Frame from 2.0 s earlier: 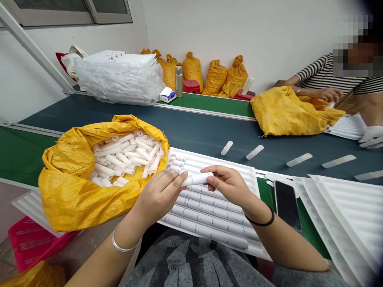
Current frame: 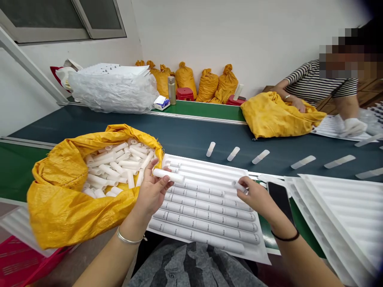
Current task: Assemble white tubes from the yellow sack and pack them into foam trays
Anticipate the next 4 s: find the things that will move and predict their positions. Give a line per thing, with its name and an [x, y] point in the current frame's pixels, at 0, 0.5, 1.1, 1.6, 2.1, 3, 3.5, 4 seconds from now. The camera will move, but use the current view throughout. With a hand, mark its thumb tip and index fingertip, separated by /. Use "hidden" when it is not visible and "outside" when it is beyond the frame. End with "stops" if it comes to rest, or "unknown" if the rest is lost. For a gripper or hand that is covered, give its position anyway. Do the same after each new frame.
white plastic tube: [168, 175] [180, 189] [185, 188] [176, 192] [201, 148] [198, 151] stops
white plastic tube: hidden hidden hidden hidden hidden [155, 175] [162, 180] [179, 156]
left hand: [169, 175]/[161, 162] [181, 191]/[178, 187] [176, 197]/[181, 184] [174, 202]/[176, 181] [133, 179]/[126, 168] [155, 179]/[150, 174] [160, 186]/[163, 177] [144, 173]/[144, 166]
right hand: [236, 190]/[234, 186] [203, 189]/[193, 182] [196, 183]/[193, 184] [184, 198]/[179, 189] [199, 152]/[202, 152] [181, 174]/[174, 168] [178, 175]/[174, 172] [184, 165]/[183, 161]

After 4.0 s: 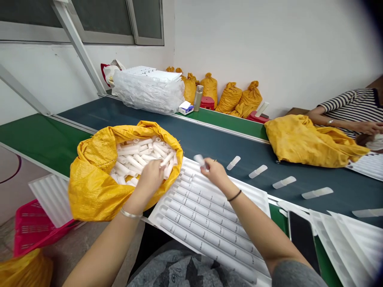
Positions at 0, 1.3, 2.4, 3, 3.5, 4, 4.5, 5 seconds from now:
white plastic tube: [200, 161] [244, 164] stops
white plastic tube: [166, 159] [194, 170] [226, 183] [218, 149] [224, 153] stops
white plastic tube: hidden hidden hidden hidden [164, 170] [192, 177] [194, 176] [193, 181]
left hand: [166, 170]/[166, 163] [178, 179]/[183, 170] [192, 194]/[195, 185] unknown
right hand: [203, 171]/[203, 167] [203, 177]/[196, 169] [197, 196]/[197, 187] [209, 156]/[212, 155] [188, 180]/[186, 177] [200, 184]/[191, 175] [204, 181]/[200, 174] [202, 179]/[199, 186]

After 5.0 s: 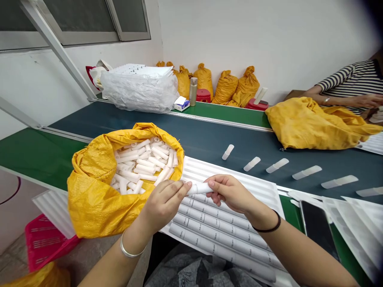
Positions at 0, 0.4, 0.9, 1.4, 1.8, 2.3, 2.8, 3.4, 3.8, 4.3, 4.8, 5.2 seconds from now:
white plastic tube: [199, 188] [191, 189] [199, 192] [202, 196] [206, 191] [196, 176] [227, 154] [253, 162] stops
white plastic tube: hidden hidden hidden hidden hidden hidden hidden [167, 175] [201, 195] [212, 207] [219, 154] [229, 157]
left hand: [180, 194]/[193, 184] [190, 198]/[192, 186] [191, 199]/[194, 187] [193, 203]/[196, 192] [193, 198]/[195, 188] [176, 190]/[177, 173] [151, 178]/[153, 177] [161, 175]/[155, 165] [181, 190]/[180, 183] [191, 205]/[194, 189] [170, 174]/[174, 170] [177, 181]/[177, 172]
right hand: [208, 182]/[205, 189] [206, 191]/[198, 182] [206, 186]/[201, 185] [202, 186]/[207, 194] [204, 191]/[198, 181] [206, 179]/[204, 173] [221, 163]/[225, 163] [192, 183]/[188, 176] [209, 190]/[199, 180] [203, 201]/[198, 191] [214, 158]/[217, 156] [205, 193]/[205, 191]

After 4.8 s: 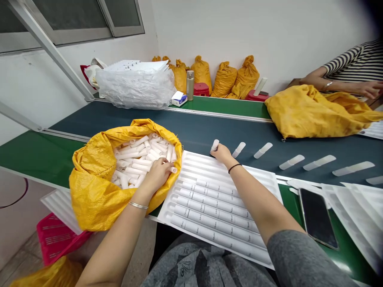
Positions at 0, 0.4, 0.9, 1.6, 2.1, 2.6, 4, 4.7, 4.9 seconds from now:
white plastic tube: [215, 146] [248, 152] stops
white plastic tube: [171, 169] [173, 166] [213, 178] [177, 182] [209, 144] [231, 147] stops
white plastic tube: hidden hidden hidden hidden hidden [156, 168] [193, 187] [210, 146] [210, 146]
white plastic tube: hidden hidden hidden hidden hidden hidden hidden [157, 169] [166, 164]
left hand: [169, 169]/[172, 165] [174, 174]/[174, 166] [191, 190]/[193, 171] [171, 184]/[176, 187] [141, 167]/[146, 164] [157, 170]/[159, 167] [186, 194]/[191, 184] [158, 174]/[158, 167] [174, 180]/[173, 171]
right hand: [213, 151]/[215, 149] [204, 185]/[204, 184] [206, 185]/[198, 176] [186, 194]/[182, 186] [207, 149]/[208, 146] [216, 182]/[217, 186] [198, 191]/[193, 183] [221, 173]/[224, 175] [232, 192]/[232, 192]

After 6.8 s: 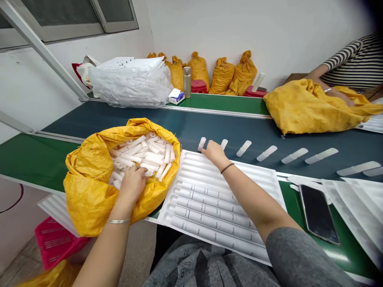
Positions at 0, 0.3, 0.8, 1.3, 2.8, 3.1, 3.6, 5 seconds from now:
white plastic tube: [202, 144] [204, 141] [204, 141] [204, 141] [204, 141] [204, 141] [218, 134] [233, 144]
white plastic tube: hidden [160, 172] [173, 180] [178, 183] [181, 186] [196, 132] [211, 142] [211, 142]
left hand: [147, 175]/[149, 171] [163, 173]/[161, 166] [171, 180]/[167, 173] [175, 188]/[178, 176] [185, 192]/[183, 169] [132, 183]/[132, 179] [138, 181]/[134, 170] [181, 184]/[175, 179]
right hand: [200, 150]/[204, 150] [192, 189]/[192, 187] [198, 178]/[190, 169] [198, 176]/[194, 172] [192, 186]/[189, 179] [195, 141]/[196, 140] [215, 138]/[219, 137] [210, 184]/[205, 174]

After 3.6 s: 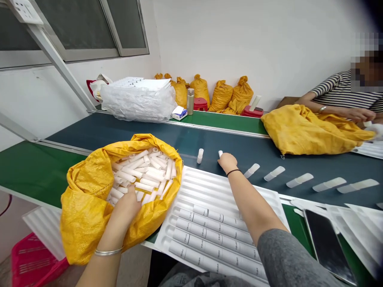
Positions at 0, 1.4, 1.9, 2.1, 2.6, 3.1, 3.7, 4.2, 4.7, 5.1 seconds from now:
white plastic tube: [221, 155] [238, 170] stops
white plastic tube: hidden [209, 229] [204, 245] [199, 240] [193, 176] [208, 168] stops
white plastic tube: hidden hidden hidden hidden hidden [149, 197] [179, 201] [195, 214] [200, 214] [188, 184]
left hand: [138, 199]/[135, 186] [185, 207]/[177, 200] [191, 222]/[194, 210] [191, 222]/[194, 206] [154, 197]/[152, 188] [149, 201]/[150, 197] [183, 207]/[184, 195] [190, 225]/[192, 209] [190, 227]/[194, 206] [169, 202]/[163, 184]
right hand: [217, 156]/[221, 155] [214, 208]/[209, 197] [211, 210]/[205, 201] [208, 211]/[203, 202] [197, 178]/[197, 174] [206, 172]/[209, 169] [211, 211]/[209, 203] [212, 216]/[202, 204] [205, 216]/[200, 209] [195, 189]/[195, 183]

